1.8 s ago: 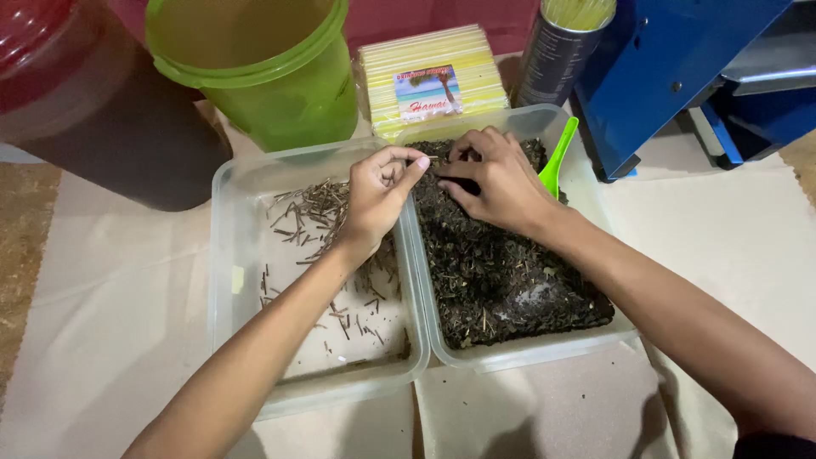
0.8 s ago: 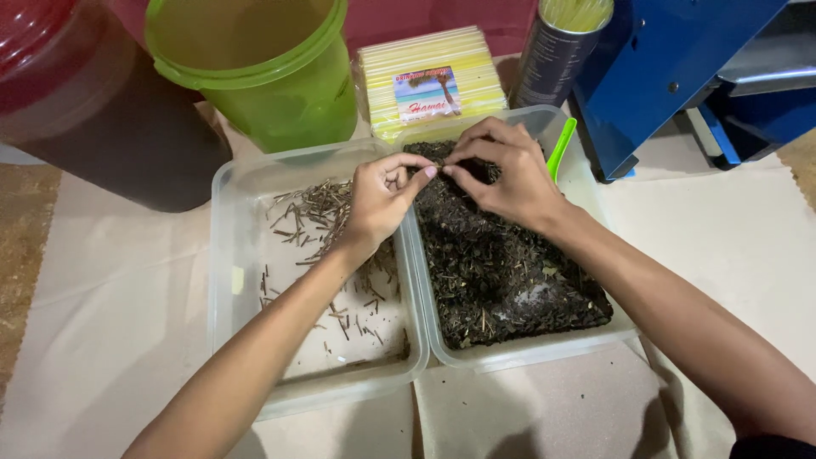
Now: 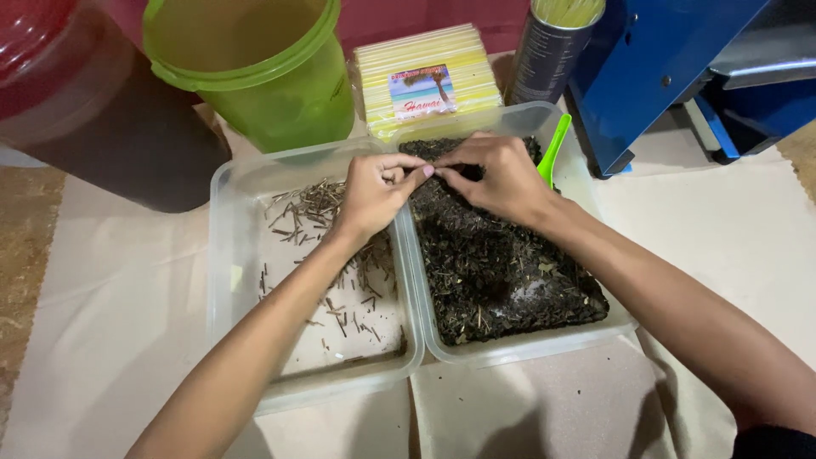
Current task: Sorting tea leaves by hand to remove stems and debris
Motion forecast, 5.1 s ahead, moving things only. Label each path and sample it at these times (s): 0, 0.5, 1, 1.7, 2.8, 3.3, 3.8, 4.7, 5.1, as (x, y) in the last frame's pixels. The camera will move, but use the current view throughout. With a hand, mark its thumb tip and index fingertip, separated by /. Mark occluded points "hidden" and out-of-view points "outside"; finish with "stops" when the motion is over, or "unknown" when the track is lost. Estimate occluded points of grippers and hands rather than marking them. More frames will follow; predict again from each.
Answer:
green plastic spoon: (549, 158) (549, 158) (549, 158) (544, 183) (537, 152) (521, 157) (526, 176) (528, 133) (519, 141)
short brown tea stem: (432, 166) (389, 184) hidden hidden hidden hidden hidden hidden hidden
left hand: (427, 171)/(429, 167) (381, 193)/(386, 184) (378, 198)/(382, 190) (451, 152)/(430, 194) (438, 164)/(442, 158) (444, 168)/(453, 158) (446, 166)/(458, 157) (434, 139)/(435, 106) (432, 136)/(443, 117)
right hand: (443, 170)/(432, 166) (399, 191)/(388, 185) (424, 180)/(426, 168) (561, 159)/(565, 147) (565, 162)/(570, 160) (541, 166)/(536, 162) (522, 191)/(494, 190) (577, 138)/(557, 133) (547, 152)/(550, 145)

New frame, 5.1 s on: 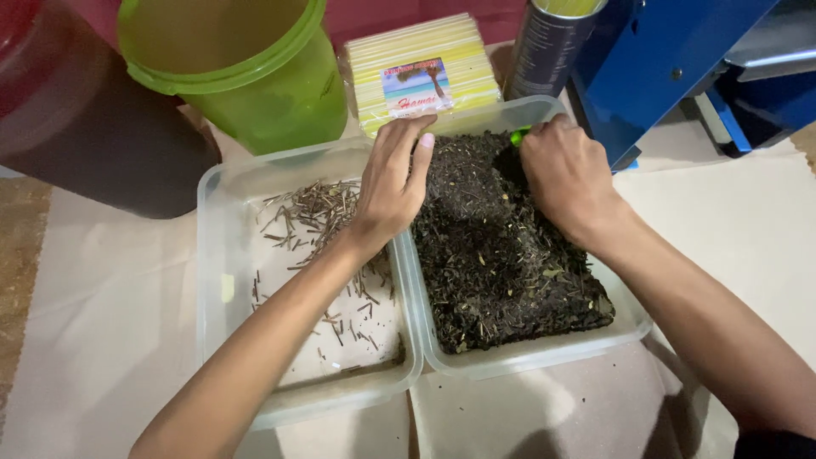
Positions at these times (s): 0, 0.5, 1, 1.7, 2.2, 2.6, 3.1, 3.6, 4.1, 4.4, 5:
green plastic spoon: (519, 138) (499, 153) (501, 176) (489, 298) (496, 184) (540, 119) (522, 120) stops
thin pale tea stem: hidden hidden hidden hidden hidden hidden hidden (464, 205) (471, 170) (469, 169) (454, 200)
left hand: (426, 137)/(437, 115) (420, 136)/(439, 123) (426, 137)/(443, 134) (424, 136)/(444, 142) (426, 137)/(445, 139) (430, 139)/(446, 138) (430, 139)/(446, 139) (436, 147)/(445, 147) (461, 174)/(461, 173) (461, 170)/(463, 169) (441, 199)/(444, 201)
right hand: (549, 148)/(552, 140) (516, 160)/(506, 166) (524, 178)/(484, 165) (505, 287)/(484, 294) (508, 186)/(493, 184) (531, 110)/(546, 103) (510, 130)/(510, 126) (473, 212)/(477, 203) (480, 180)/(480, 171) (485, 174)/(480, 172) (469, 197)/(457, 204)

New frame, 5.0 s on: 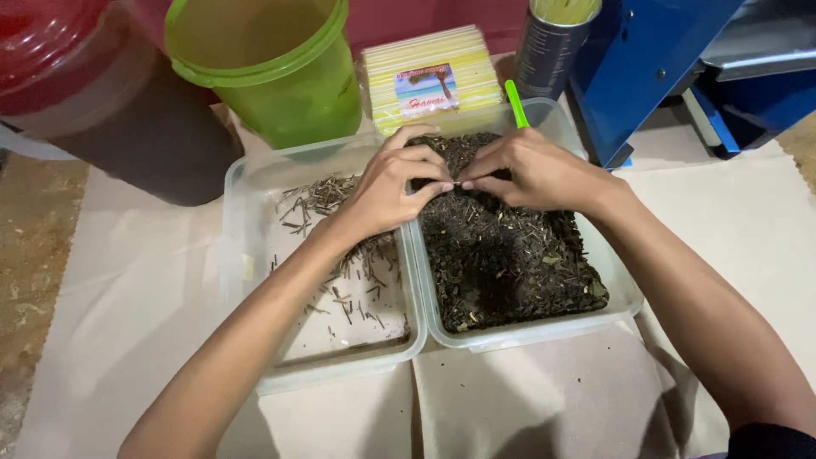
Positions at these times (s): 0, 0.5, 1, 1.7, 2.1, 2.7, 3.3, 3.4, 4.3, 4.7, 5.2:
thin pale tea stem: (458, 185) (391, 189) hidden hidden hidden hidden hidden hidden hidden hidden hidden
left hand: (447, 186)/(449, 187) (378, 198)/(379, 191) (390, 180)/(392, 171) (422, 132)/(439, 121) (447, 152)/(466, 132) (467, 222)/(476, 208) (471, 216)/(472, 209) (474, 215)/(473, 211) (472, 194)/(468, 181) (473, 185)/(466, 174) (470, 185)/(464, 177)
right hand: (471, 181)/(461, 188) (404, 192)/(399, 190) (441, 178)/(432, 160) (458, 162)/(450, 159) (517, 138)/(524, 126) (510, 139)/(502, 125) (508, 135)/(501, 128) (507, 138)/(501, 130) (503, 143)/(499, 133) (477, 183)/(472, 176) (476, 185)/(473, 180)

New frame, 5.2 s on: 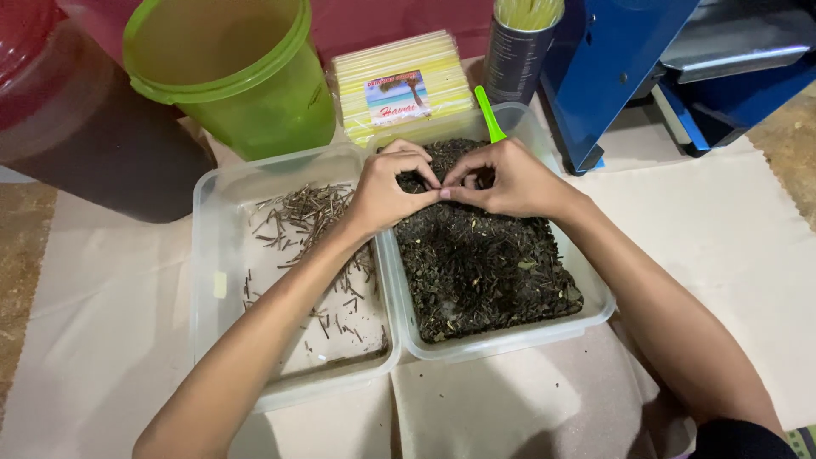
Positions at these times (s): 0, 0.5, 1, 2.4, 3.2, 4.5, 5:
left hand: (442, 194)/(435, 186) (444, 185)/(444, 165) (439, 180)/(439, 170) (339, 241)/(332, 201) (424, 208)/(427, 207) (431, 189)/(434, 181) (426, 199)/(431, 190)
right hand: (446, 195)/(442, 190) (451, 177)/(445, 174) (455, 174)/(447, 167) (372, 165)/(366, 157) (475, 194)/(465, 185) (442, 204)/(425, 177) (445, 189)/(432, 184)

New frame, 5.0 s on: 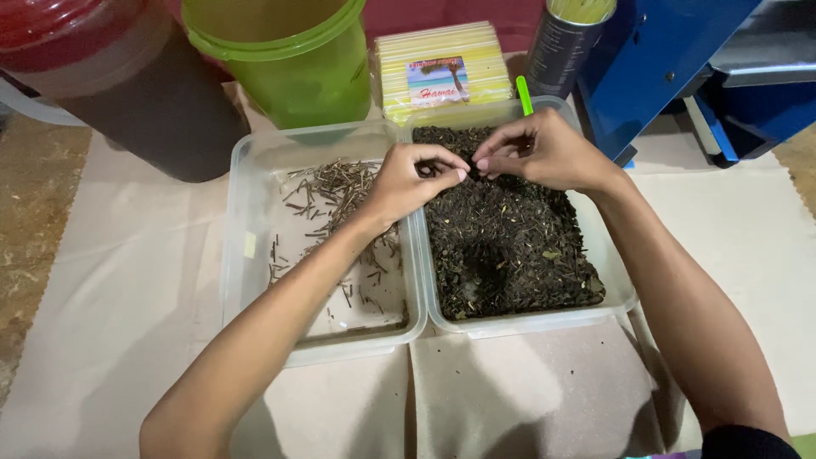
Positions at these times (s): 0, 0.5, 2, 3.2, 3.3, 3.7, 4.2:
left hand: (464, 176)/(470, 168) (462, 177)/(466, 163) (465, 174)/(468, 151) (461, 189)/(458, 190) (482, 177)/(477, 179) (463, 134)/(461, 149) (471, 147)/(471, 134)
right hand: (485, 167)/(473, 161) (481, 170)/(471, 158) (479, 179)/(469, 169) (492, 171)/(491, 165) (506, 185)/(499, 183) (474, 179)/(484, 170) (482, 147)/(476, 134)

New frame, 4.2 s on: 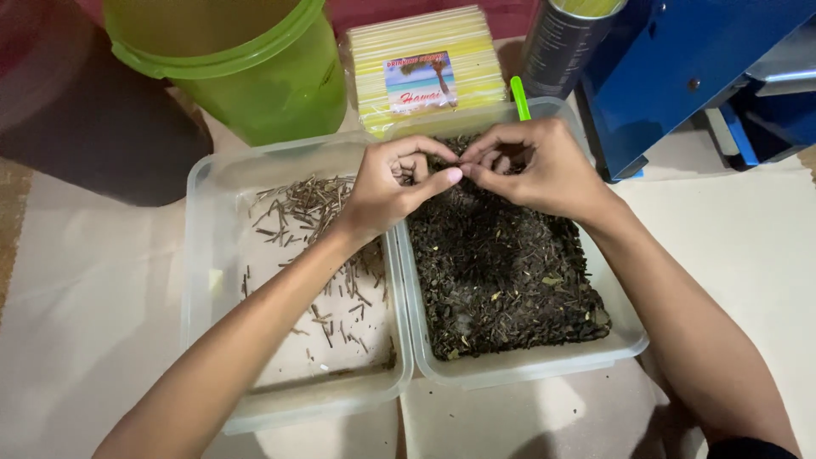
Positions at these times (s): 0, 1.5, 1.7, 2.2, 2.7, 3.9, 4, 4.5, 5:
long tan tea stem: (459, 166) (473, 165) (471, 171) (468, 162) (468, 168) (466, 182) (466, 179) (389, 187) hidden
left hand: (458, 174)/(457, 158) (454, 175)/(459, 165) (457, 177)/(462, 168) (458, 178)/(462, 159) (460, 184)/(464, 159) (462, 182)/(468, 170) (459, 179)/(466, 165) (392, 190)/(393, 168) (375, 196)/(378, 192)
right hand: (471, 174)/(463, 159) (499, 170)/(497, 163) (494, 178)/(489, 171) (489, 171)/(490, 162) (491, 174)/(490, 169) (482, 188)/(479, 183) (479, 186)/(475, 183) (401, 197)/(387, 182) (440, 158)/(449, 152)

